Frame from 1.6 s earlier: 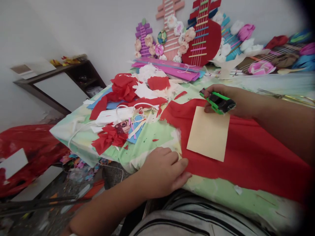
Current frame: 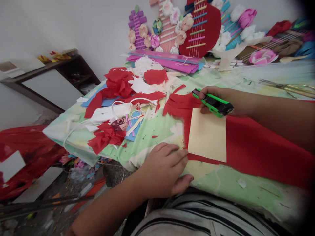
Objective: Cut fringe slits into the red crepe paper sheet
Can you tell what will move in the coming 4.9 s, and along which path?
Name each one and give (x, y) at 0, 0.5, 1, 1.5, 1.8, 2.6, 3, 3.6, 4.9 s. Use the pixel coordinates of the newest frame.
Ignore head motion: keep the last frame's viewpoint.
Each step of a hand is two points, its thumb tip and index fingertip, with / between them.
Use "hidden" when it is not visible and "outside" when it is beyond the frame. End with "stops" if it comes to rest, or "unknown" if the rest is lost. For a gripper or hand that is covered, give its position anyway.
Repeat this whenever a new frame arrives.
green and black utility knife: (213, 104) (209, 106) (203, 108) (197, 111) (205, 104) outside (231, 85) (227, 86) (225, 94)
cream rectangular card: (208, 134) (207, 136) (206, 138) (205, 140) (204, 141) (206, 142) (206, 142) (206, 142) (205, 139)
left hand: (191, 177)/(188, 160) (190, 174)/(189, 160) (190, 173)/(188, 160) (190, 171)/(189, 158) (190, 167)/(186, 159) (219, 147)/(210, 137) (221, 149)/(210, 137) (217, 147)/(210, 137) (217, 145)/(211, 137)
right hand: (204, 109)/(202, 99) (201, 113)/(201, 102) (200, 114)/(196, 107) (200, 118)/(193, 112) (200, 110)/(200, 102) (281, 71)/(294, 80) (212, 92)/(208, 95) (197, 103)/(195, 102) (192, 111)/(193, 114)

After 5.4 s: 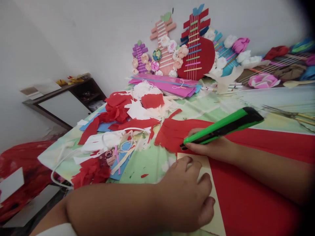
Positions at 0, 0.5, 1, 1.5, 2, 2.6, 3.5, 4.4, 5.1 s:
green and black utility knife: (221, 128) (227, 123) (229, 127) (225, 129) (223, 130) (223, 129) (229, 128) stops
cream rectangular card: (198, 191) (203, 193) stops
left hand: (215, 201)/(208, 183) (220, 204)/(211, 186) (223, 205)/(212, 186) (220, 204)/(210, 186) (219, 205)/(211, 184) (220, 204)/(213, 184) (221, 204)/(213, 185) stops
right hand: (185, 145)/(187, 148) (189, 141)/(191, 141) (189, 145)/(192, 149) (187, 147)/(189, 151) (187, 149)/(193, 153) (189, 149)/(193, 152) (192, 149)/(197, 153) stops

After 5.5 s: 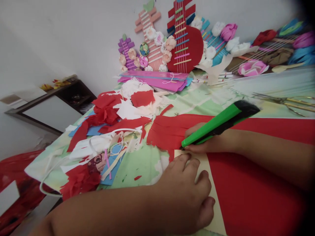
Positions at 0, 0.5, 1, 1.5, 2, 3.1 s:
green and black utility knife: (219, 123) (222, 119) (222, 118) (225, 115) (223, 123) (223, 121)
right hand: (187, 149)/(187, 151) (188, 145)/(191, 148) (188, 146)/(190, 149) (189, 145)/(192, 148) (189, 148)/(191, 149) (192, 147)/(194, 150)

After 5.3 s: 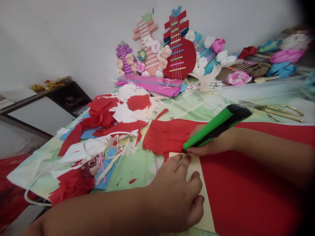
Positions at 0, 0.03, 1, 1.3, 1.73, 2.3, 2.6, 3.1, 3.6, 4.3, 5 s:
green and black utility knife: (216, 126) (217, 125) (226, 121) (225, 123) (223, 123) (231, 125) (230, 122) (228, 128) (232, 124) (231, 128) (231, 125)
right hand: (191, 151)/(198, 155) (191, 151)/(198, 155) (186, 148)/(186, 147) (187, 147)/(188, 147) (188, 149)/(188, 149) (191, 149)/(188, 148) (190, 148)/(188, 147) (189, 151)/(186, 151) (192, 149)/(189, 148) (191, 150)/(188, 151) (192, 151)/(191, 151)

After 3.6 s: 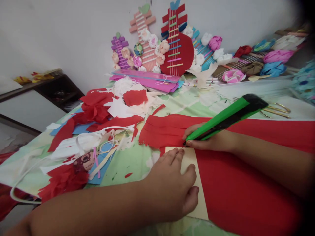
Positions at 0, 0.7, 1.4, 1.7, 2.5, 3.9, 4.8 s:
green and black utility knife: (227, 118) (226, 122) (226, 120) (228, 113) (222, 116) (228, 120) (228, 125)
left hand: (195, 189)/(193, 166) (196, 189)/(193, 166) (196, 190)/(193, 167) (196, 189)/(192, 166) (194, 188)/(191, 172) (197, 188)/(193, 157) (198, 189)/(192, 154)
right hand: (188, 143)/(185, 142) (187, 144)/(184, 145) (188, 145)/(187, 145) (192, 143)/(191, 143) (192, 143)/(190, 144) (195, 137)/(203, 141) (190, 141)/(203, 143)

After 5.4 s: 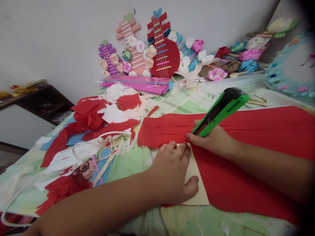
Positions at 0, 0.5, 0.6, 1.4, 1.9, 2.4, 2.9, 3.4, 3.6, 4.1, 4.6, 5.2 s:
green and black utility knife: (219, 113) (219, 113) (218, 110) (214, 111) (216, 117) (221, 119) (221, 116) (220, 111) (219, 112) (221, 113) (221, 117) (218, 111)
right hand: (187, 135)/(198, 137) (186, 134)/(199, 138) (186, 134)/(197, 138) (186, 135)/(194, 139) (184, 141)/(198, 142) (185, 140)/(196, 138) (188, 138)/(198, 139) (188, 135)/(198, 138) (188, 136)/(197, 140) (188, 140)/(198, 140) stops

